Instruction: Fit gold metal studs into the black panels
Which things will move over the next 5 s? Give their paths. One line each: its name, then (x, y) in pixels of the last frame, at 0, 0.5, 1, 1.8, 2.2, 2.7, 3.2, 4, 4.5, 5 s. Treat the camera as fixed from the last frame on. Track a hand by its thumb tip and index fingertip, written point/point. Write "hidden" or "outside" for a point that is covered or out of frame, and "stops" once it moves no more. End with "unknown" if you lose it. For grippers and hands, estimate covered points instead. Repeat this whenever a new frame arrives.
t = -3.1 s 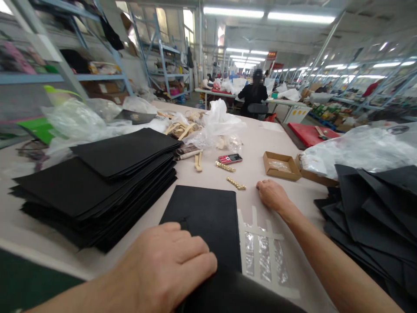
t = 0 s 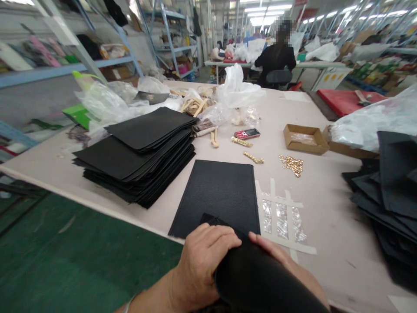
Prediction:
black leather panel: (251, 274) (254, 257) outside (328, 162) stops
handful of gold studs: hidden hidden (228, 227) (220, 226) hidden hidden hidden (228, 200) stops
right hand: (269, 263)/(256, 239) (275, 263)/(260, 253) outside (235, 226)/(222, 224) (236, 213)/(230, 221) (238, 204)/(233, 205) (241, 197)/(238, 206) (238, 201)/(229, 196) (240, 203)/(231, 200) (239, 205)/(231, 203)

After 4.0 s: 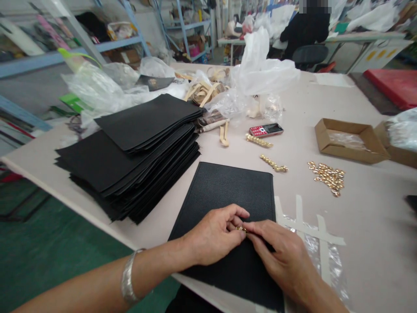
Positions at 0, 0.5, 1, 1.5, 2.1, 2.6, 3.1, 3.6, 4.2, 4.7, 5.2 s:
black leather panel: (228, 217) (228, 217) (228, 217) (228, 217) (228, 217) (228, 217) (228, 217) (221, 223) (233, 259) (230, 283) (229, 289)
handful of gold studs: (238, 229) (239, 233) (238, 233) (236, 238) (234, 236) (232, 234) hidden hidden hidden hidden hidden
gold stud: hidden hidden hidden (245, 242) (246, 227) (246, 233) (252, 235) (250, 228) (249, 220) (237, 240) (238, 239)
left hand: (246, 233)/(250, 219) (243, 235)/(255, 217) (240, 238)/(254, 220) (238, 243)/(256, 226) (245, 233)/(253, 227) (246, 238)/(244, 246) (245, 217)/(242, 230) (235, 178)/(234, 163) (237, 202)/(233, 195) (217, 217)/(223, 211) (232, 244)/(228, 217)
right hand: (254, 235)/(240, 227) (255, 238)/(243, 232) (253, 240)/(242, 237) (254, 247)/(244, 247) (253, 235)/(245, 228) (252, 239)/(242, 227) (253, 238)/(248, 236) (259, 218)/(255, 213) (252, 223)/(249, 223) (242, 239)/(240, 240) (242, 239)/(241, 241)

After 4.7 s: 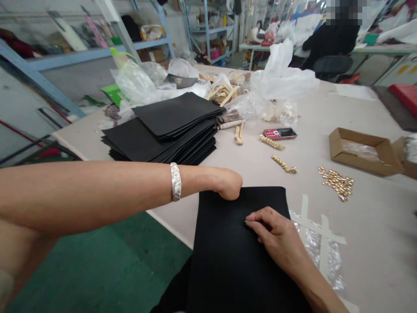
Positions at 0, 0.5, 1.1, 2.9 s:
black leather panel: (238, 252) (237, 256) (238, 254) (273, 257)
left hand: (230, 200)/(235, 198) (242, 222)/(239, 203) (240, 224)/(242, 218) (242, 270)/(258, 268)
right hand: (251, 221)/(248, 223) (251, 221)/(249, 224) (251, 223)/(250, 226) (309, 191)/(301, 184)

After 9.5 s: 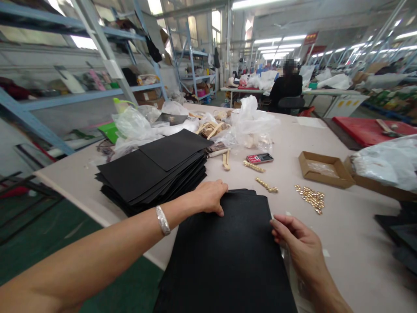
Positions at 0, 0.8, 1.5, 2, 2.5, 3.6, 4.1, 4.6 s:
small stack of black panels: (225, 256) (203, 231) stops
black leather panel: (228, 254) (231, 275) (230, 270) (257, 269) outside (280, 305) (263, 289) (262, 284)
gold stud: hidden (238, 244) hidden hidden hidden (257, 304) outside outside
gold stud cap: hidden hidden hidden hidden hidden (316, 215) outside outside
left hand: (224, 216)/(227, 194) (229, 242)/(228, 235) (235, 245)/(232, 242) (246, 258)/(244, 259) (305, 303)/(306, 281) outside outside outside
right hand: (273, 222)/(273, 217) (242, 241)/(239, 244) (245, 248)/(243, 242) (282, 232)/(276, 224) (320, 212)/(323, 211) (319, 222)/(316, 219) outside outside

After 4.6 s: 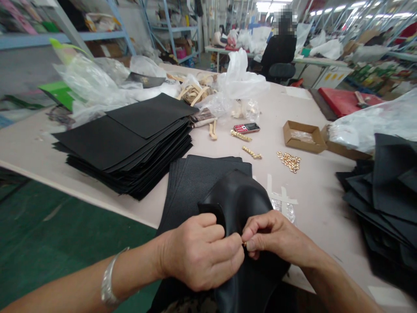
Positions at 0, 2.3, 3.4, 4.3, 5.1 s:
black leather panel: (244, 226) (339, 177) stops
black leather panel: (199, 181) (199, 181) (199, 181) (210, 202) (206, 227)
left hand: (235, 256)/(242, 250) (246, 160)/(267, 168) (236, 192)/(239, 182) (216, 171)/(219, 155) (214, 192)/(213, 186)
right hand: (246, 247)/(245, 244) outside (237, 206)/(231, 211) (243, 191)/(238, 188) (220, 198)/(218, 201)

